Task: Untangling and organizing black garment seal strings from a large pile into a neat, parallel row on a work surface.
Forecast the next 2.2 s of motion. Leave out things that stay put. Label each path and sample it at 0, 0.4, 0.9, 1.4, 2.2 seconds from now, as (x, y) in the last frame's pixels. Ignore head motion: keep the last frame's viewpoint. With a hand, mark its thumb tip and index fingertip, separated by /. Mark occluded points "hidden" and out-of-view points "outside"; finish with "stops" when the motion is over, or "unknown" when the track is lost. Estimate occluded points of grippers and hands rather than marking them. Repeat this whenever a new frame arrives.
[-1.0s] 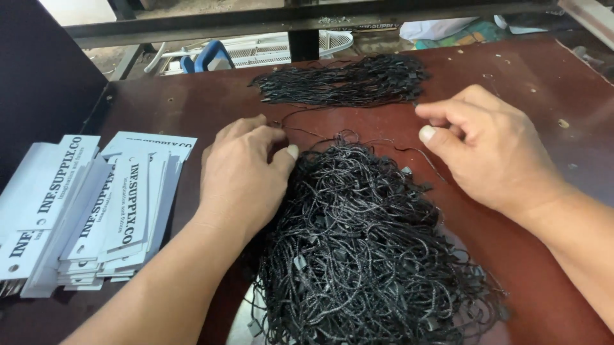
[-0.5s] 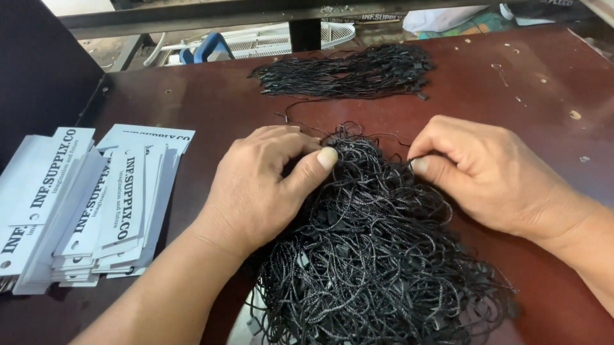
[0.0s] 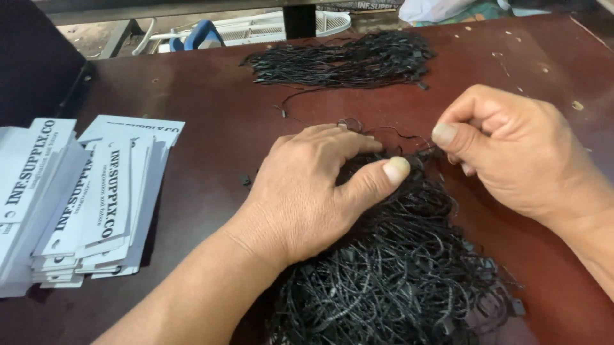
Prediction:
black seal string: (425, 150) (429, 141) (428, 109) (415, 80) (360, 100)
left hand: (402, 167)/(375, 152) (399, 177)/(376, 150) (463, 118)/(452, 99) (366, 83)/(355, 91) (268, 108)/(272, 113)
right hand: (435, 128)/(442, 142) (444, 126)/(440, 123) (418, 73)/(418, 69) (483, 61)/(491, 62) (450, 94)/(442, 101)

